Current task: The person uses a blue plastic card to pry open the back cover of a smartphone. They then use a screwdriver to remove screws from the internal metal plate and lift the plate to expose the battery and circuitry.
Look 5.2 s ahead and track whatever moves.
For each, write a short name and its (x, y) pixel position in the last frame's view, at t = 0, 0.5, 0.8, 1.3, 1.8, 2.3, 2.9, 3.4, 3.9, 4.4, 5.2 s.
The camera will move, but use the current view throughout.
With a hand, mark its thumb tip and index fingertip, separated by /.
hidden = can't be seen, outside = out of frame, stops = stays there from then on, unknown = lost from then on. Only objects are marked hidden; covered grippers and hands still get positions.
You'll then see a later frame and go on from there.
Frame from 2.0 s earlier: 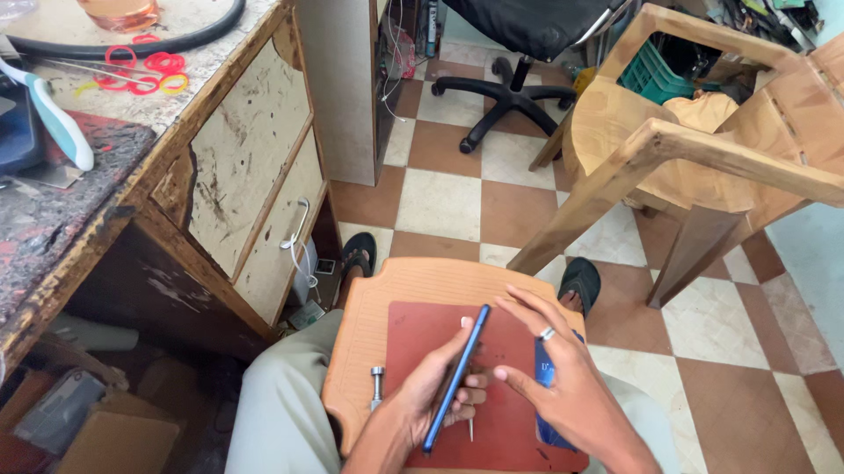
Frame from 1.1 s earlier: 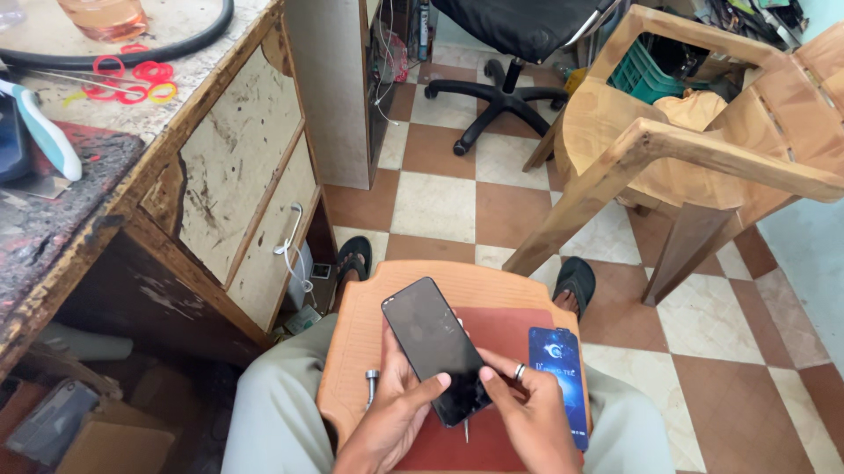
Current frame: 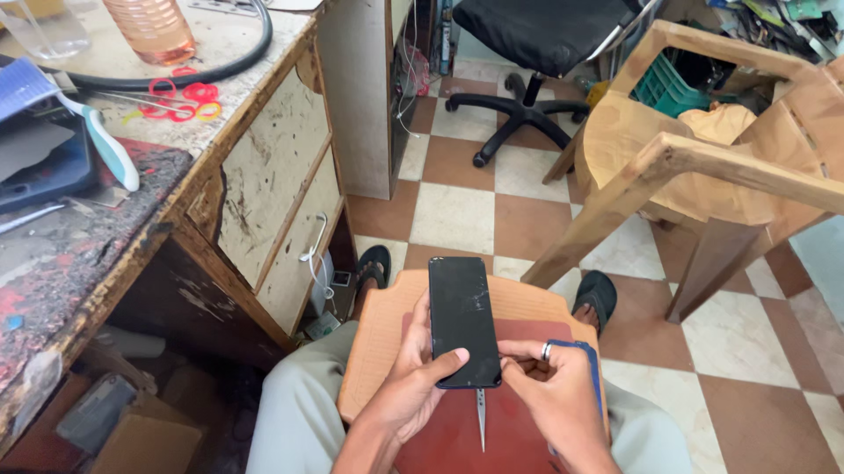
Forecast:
smartphone with cracked screen: (464, 323) (466, 296) (462, 333) (457, 354) stops
blue plastic card: (584, 375) (584, 375) (584, 375) (584, 375) (584, 375) (584, 375) (584, 375) (584, 375) (584, 375) (584, 375) (578, 403)
metal tweezers: (481, 402) (481, 402) (481, 402) (481, 402) (481, 402) (481, 402) (481, 402) (481, 402) (481, 402) (487, 384) (532, 330)
left hand: (467, 353)/(439, 285) (468, 330)/(445, 254) (465, 367)/(437, 295) (459, 390)/(435, 317) (456, 388)/(435, 315) (450, 385)/(426, 319) (450, 383)/(430, 318) (448, 384)/(426, 314) (448, 385)/(423, 320) stops
right hand: (502, 363)/(495, 351) (509, 336)/(500, 321) (502, 376)/(495, 362) (499, 392)/(488, 378) (494, 394)/(487, 379) (490, 387)/(480, 376) (486, 392)/(479, 378) (490, 392)/(478, 377) (530, 368)/(525, 362) (483, 413)/(492, 411) (568, 390)/(611, 385)

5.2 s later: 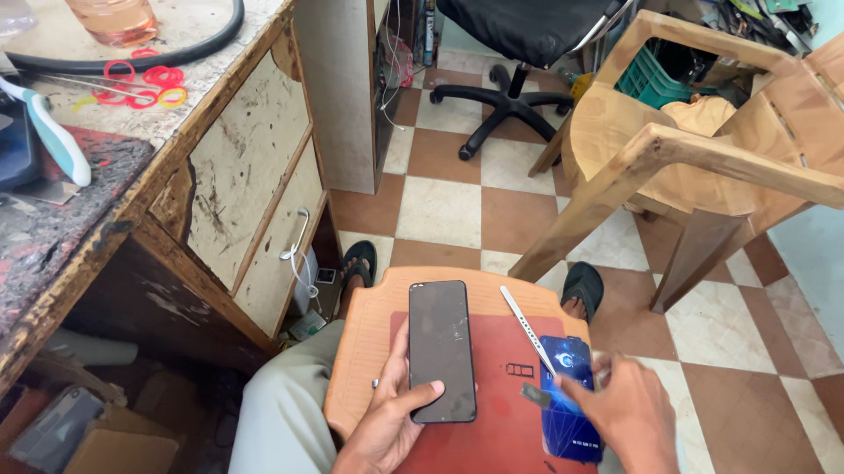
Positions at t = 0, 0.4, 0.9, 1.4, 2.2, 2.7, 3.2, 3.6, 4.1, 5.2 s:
smartphone with cracked screen: (442, 352) (441, 353) (434, 353) (436, 355) (437, 356) (440, 357) (440, 358) (450, 361) (457, 373) (464, 397)
blue plastic card: (570, 398) (586, 401) (603, 382) (538, 372) (535, 370) (534, 371) (524, 367) (512, 351) (533, 304) (509, 296)
left hand: (438, 391)/(416, 317) (443, 388)/(418, 317) (449, 379)/(426, 317) (459, 383)/(418, 313) (462, 384)/(417, 316) (466, 386)/(421, 315) (463, 376)/(422, 314) (470, 386)/(429, 316) (479, 399)/(443, 326) (488, 379)/(458, 342)
right hand: (559, 384)/(601, 378) (576, 410)/(610, 401) (603, 372)/(598, 362) (488, 403)/(485, 396) (495, 408)/(489, 405) (484, 406)/(485, 408) (474, 399)/(481, 396) (478, 385)/(483, 409) (491, 341)/(493, 359) (490, 335)/(493, 354)

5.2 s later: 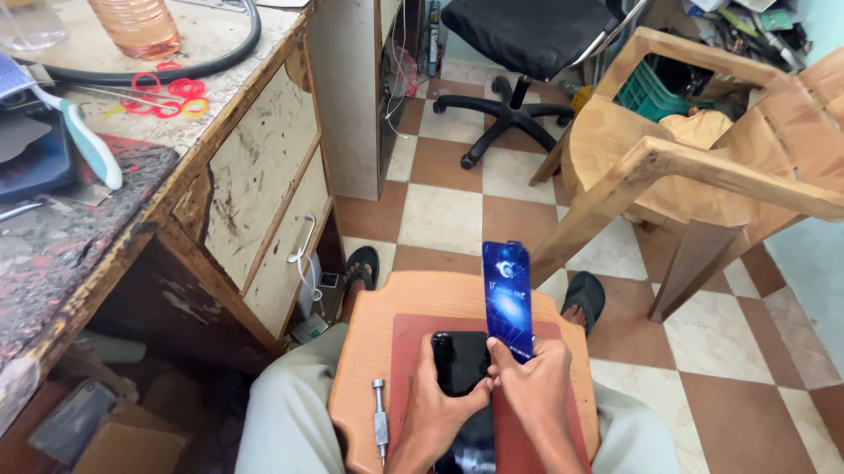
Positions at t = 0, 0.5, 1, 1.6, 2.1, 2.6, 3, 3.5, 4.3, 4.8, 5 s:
smartphone with cracked screen: (463, 399) (460, 400) (466, 401) (486, 398) (458, 336) (440, 356) (438, 360) (434, 357) (440, 361) (459, 377) (460, 375)
blue plastic card: (508, 300) (491, 299) (495, 301) (518, 307) (536, 315) (555, 335) (593, 348) (579, 368) (562, 348) (626, 316) (645, 329)
left hand: (486, 382)/(458, 345) (488, 386)/(464, 344) (496, 399)/(469, 353) (506, 427)/(496, 358) (466, 344)/(431, 316) (440, 330)/(421, 325) (434, 329)/(426, 331) (428, 328)/(422, 330) (441, 334)/(425, 335) (466, 353)/(450, 350) (464, 347)/(454, 346)
right hand: (489, 339)/(492, 358) (490, 337)/(494, 356) (492, 343)/(500, 356) (528, 347)/(532, 354) (524, 356)/(525, 369) (540, 384)/(538, 362) (528, 373)/(532, 373) (509, 371)/(531, 373) (514, 359)/(519, 368) (570, 323)/(587, 317) (570, 351)/(576, 348)

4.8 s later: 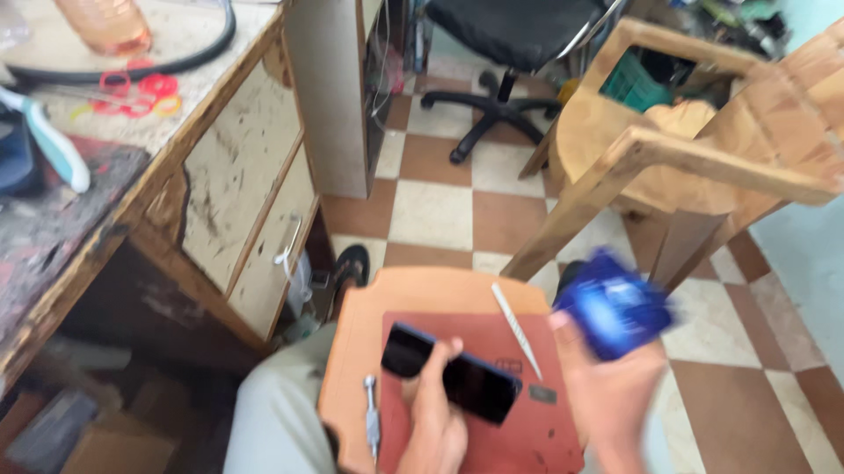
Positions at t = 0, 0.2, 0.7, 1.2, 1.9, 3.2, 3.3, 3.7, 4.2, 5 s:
smartphone with cracked screen: (451, 373) (452, 370) (451, 367) (449, 365) (446, 363) (447, 366) (451, 367) (450, 374) (456, 349) (455, 363)
blue plastic card: (613, 305) (633, 317) (590, 351) (570, 360) (592, 361) (521, 344) (528, 349) (469, 346) (517, 325) (503, 340)
left hand: (457, 348)/(442, 345) (456, 342)/(446, 342) (451, 337)/(429, 338) (450, 335)/(435, 340) (445, 330)/(436, 335) (455, 335)/(443, 345) (460, 338)/(449, 346) (446, 334)/(445, 332) (472, 357)/(421, 311) (494, 400)/(441, 302)
right hand: (559, 314)/(576, 308) (560, 342)/(565, 339) (533, 372)/(534, 367) (532, 377)/(539, 367) (524, 372)/(530, 370) (519, 364)/(536, 381) (517, 379)/(536, 390) (487, 367)/(510, 370) (496, 365)/(503, 373) (487, 373)/(498, 381)

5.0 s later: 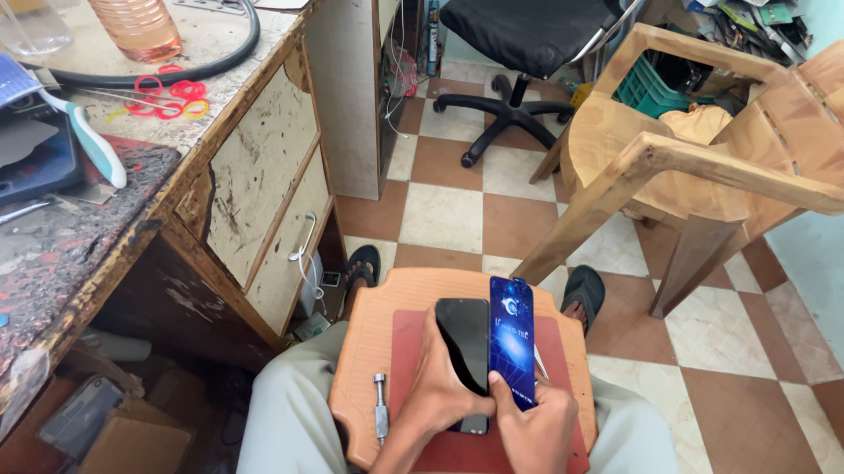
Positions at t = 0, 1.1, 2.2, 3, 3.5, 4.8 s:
smartphone with cracked screen: (464, 363) (470, 375) (463, 368) (464, 371) (467, 370) (505, 405)
blue plastic card: (512, 342) (515, 286) (534, 308) (502, 278) (503, 275) (468, 293)
left hand: (502, 400)/(451, 302) (505, 414)/(454, 315) (500, 402)/(445, 312) (504, 402)/(448, 316) (498, 411)/(434, 313) (493, 451)/(508, 361)
right hand: (496, 374)/(506, 383) (496, 320)/(501, 344) (496, 346)/(501, 357) (489, 318)/(509, 344) (496, 312)/(505, 333) (483, 338)/(487, 332)

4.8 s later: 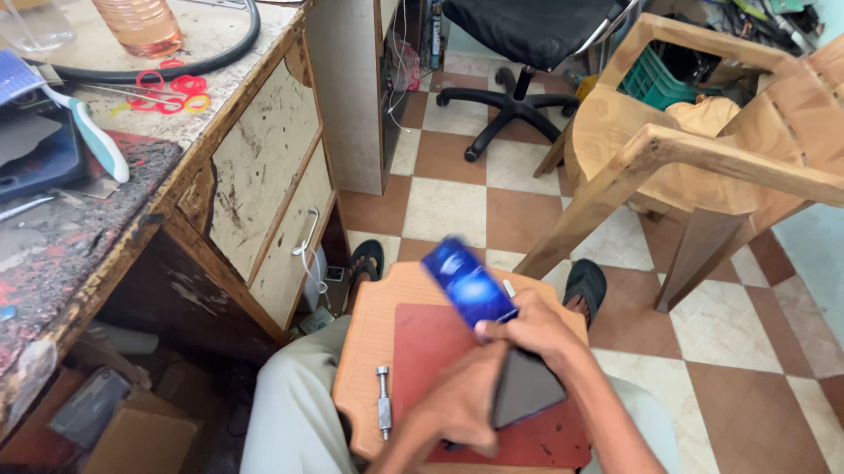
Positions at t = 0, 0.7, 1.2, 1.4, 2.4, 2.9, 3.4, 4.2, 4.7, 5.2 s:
smartphone with cracked screen: (508, 398) (480, 365) (458, 353) (455, 353) (415, 384) (430, 389) (446, 394) (476, 402) stops
phone back cover: hidden hidden (475, 362) (474, 363) (486, 337) (480, 336) (480, 336) (480, 336) (471, 334) (467, 342)
blue plastic card: (470, 286) (533, 337) (525, 327) (525, 327) (525, 327) (525, 327) (528, 333) (561, 315) stops
left hand: (495, 443)/(511, 354) (476, 392)/(476, 323) (471, 366)/(475, 330) (465, 365)/(474, 326) (404, 383)/(430, 329) (432, 370)/(407, 347) (437, 389)/(421, 369) (460, 421)/(467, 420) (456, 420)/(469, 439) (387, 406)/(379, 399)
right hand: (486, 331)/(490, 326) (554, 378)/(574, 363) (477, 391)/(487, 337) (486, 388)/(491, 337) (515, 329)/(502, 308) (536, 333)/(554, 309) (543, 332)/(544, 325) (575, 305)/(580, 296) (470, 356)/(474, 297) (485, 358)/(472, 311)

